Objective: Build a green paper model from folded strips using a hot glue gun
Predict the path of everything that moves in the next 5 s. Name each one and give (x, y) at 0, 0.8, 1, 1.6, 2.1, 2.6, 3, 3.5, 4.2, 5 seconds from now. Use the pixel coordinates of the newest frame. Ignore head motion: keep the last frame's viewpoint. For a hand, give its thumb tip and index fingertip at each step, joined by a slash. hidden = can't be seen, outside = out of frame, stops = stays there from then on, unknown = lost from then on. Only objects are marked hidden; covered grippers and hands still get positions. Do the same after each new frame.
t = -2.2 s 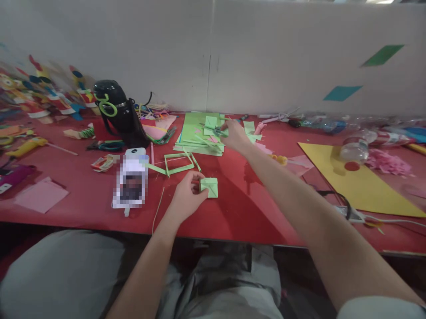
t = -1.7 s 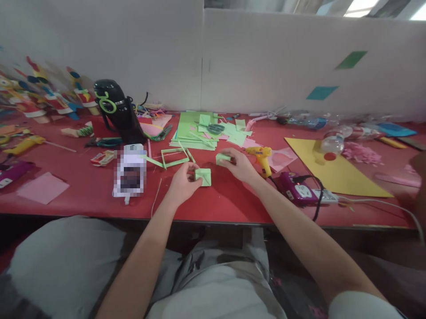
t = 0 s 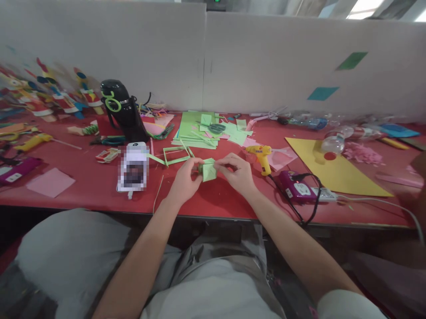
left hand: (200, 176)/(204, 164) (206, 174)/(205, 163) (204, 171)/(203, 162) (206, 175)/(208, 166) (202, 169)/(200, 165) (203, 173)/(201, 162) (203, 170)/(206, 166) (204, 170)/(210, 167) (204, 170)/(209, 163) (208, 171)/(206, 168)
right hand: (216, 165)/(214, 165) (215, 163)/(214, 166) (214, 165)/(216, 157) (209, 173)/(210, 169) (209, 175)/(205, 164) (215, 168)/(211, 162) (217, 171)/(211, 167) (217, 171)/(210, 158) (218, 172)/(205, 161) (215, 175)/(208, 168)

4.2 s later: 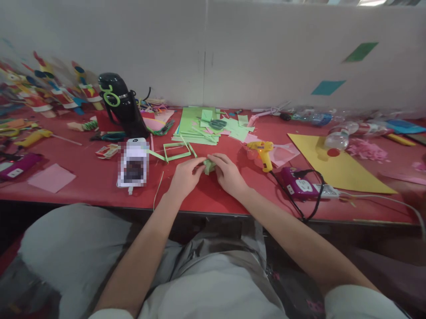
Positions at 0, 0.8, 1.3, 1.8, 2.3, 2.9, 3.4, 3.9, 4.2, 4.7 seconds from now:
green accordion paper model: (208, 166) (209, 169) (210, 168) (210, 172) (212, 171) (213, 175) (213, 176) (211, 173) (210, 172) (210, 168)
left hand: (204, 166)/(209, 159) (208, 167)/(206, 164) (208, 169)/(206, 161) (213, 173)/(204, 163) (210, 173)/(208, 167) (216, 185)/(214, 159) (217, 186)/(215, 167) (216, 183)/(212, 166) (215, 182)/(210, 165) (213, 178)/(210, 161)
right hand: (218, 168)/(206, 157) (216, 171)/(208, 164) (209, 173)/(207, 164) (208, 170)/(209, 169) (213, 164)/(213, 165) (214, 168)/(212, 168) (211, 169)/(214, 163) (214, 166)/(218, 162) (247, 166)/(252, 170) (260, 159)/(266, 160)

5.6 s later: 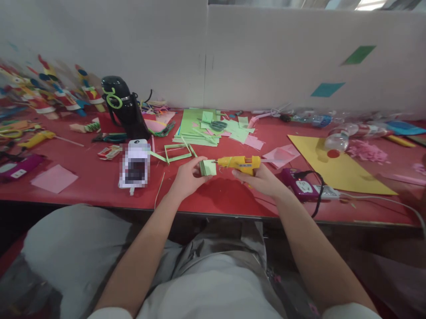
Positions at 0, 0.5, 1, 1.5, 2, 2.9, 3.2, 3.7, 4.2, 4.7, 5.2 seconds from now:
folded green paper square: (207, 116) (207, 116) (207, 116) (207, 116) (207, 116) (207, 116) (205, 116) (210, 131) (214, 160) (211, 161) (217, 161)
yellow hot glue gun: (241, 164) (235, 164) (235, 166) (234, 168) (259, 154) (263, 154) stops
right hand: (234, 171)/(233, 171) (227, 171)/(221, 164) (228, 173)/(223, 168) (228, 176)/(223, 170) (249, 159)/(252, 158) (220, 121)/(218, 120) (209, 120)/(208, 119) (211, 135)/(212, 132) (217, 163)/(216, 150) (212, 159)/(216, 162) (212, 165)/(217, 157)

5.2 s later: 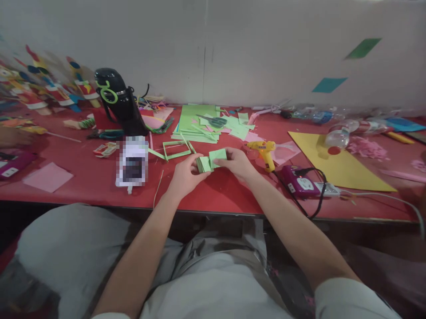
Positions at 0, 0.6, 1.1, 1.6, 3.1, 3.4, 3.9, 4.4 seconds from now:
folded green paper square: (218, 159) (213, 161) (210, 162) (209, 162) hidden hidden hidden hidden
left hand: (210, 173)/(204, 157) (209, 174)/(205, 156) (212, 175)/(206, 157) (212, 174)/(207, 155) (207, 167)/(205, 158) (208, 165)/(205, 160) (205, 165)/(204, 164) (203, 167)/(205, 165)
right hand: (212, 162)/(217, 154) (208, 166)/(212, 159) (206, 168)/(212, 156) (207, 165)/(206, 152) (210, 166)/(212, 158) (210, 165)/(212, 157) (210, 170)/(210, 161) (209, 170)/(208, 165)

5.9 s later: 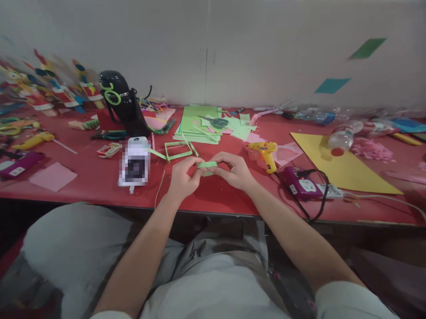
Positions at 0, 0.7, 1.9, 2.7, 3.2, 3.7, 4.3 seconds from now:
green accordion paper model: (207, 167) (207, 165) (206, 165) (206, 155) (205, 159) (209, 158) (232, 167)
left hand: (206, 167)/(204, 165) (203, 166)/(204, 164) (202, 166)/(204, 164) (202, 156)/(197, 150) (207, 159)/(206, 153) (205, 157)/(208, 158) (227, 165)/(227, 167)
right hand: (210, 170)/(209, 168) (210, 169)/(208, 166) (210, 167)/(208, 166) (207, 169)/(207, 149) (203, 179)/(205, 145) (214, 170)/(212, 145) (233, 181)/(239, 158)

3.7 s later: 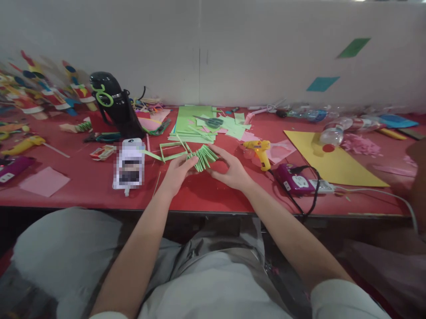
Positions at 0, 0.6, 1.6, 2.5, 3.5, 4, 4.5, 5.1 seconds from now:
green accordion paper model: (204, 158) (226, 166) (223, 171) (222, 173) (218, 173) (218, 170) (221, 154) (218, 151)
left hand: (199, 156)/(202, 158) (221, 164)/(222, 166) (225, 177)/(221, 160) (211, 180)/(205, 157) (209, 179)/(207, 156) (211, 177)/(208, 157) (207, 160)/(201, 155) (207, 158)/(202, 157)
right hand: (208, 170)/(206, 144) (228, 179)/(232, 157) (232, 184)/(237, 172) (231, 181)/(238, 175) (226, 181)/(228, 165) (230, 175)/(233, 158) (238, 163)/(242, 167) (235, 165)/(239, 166)

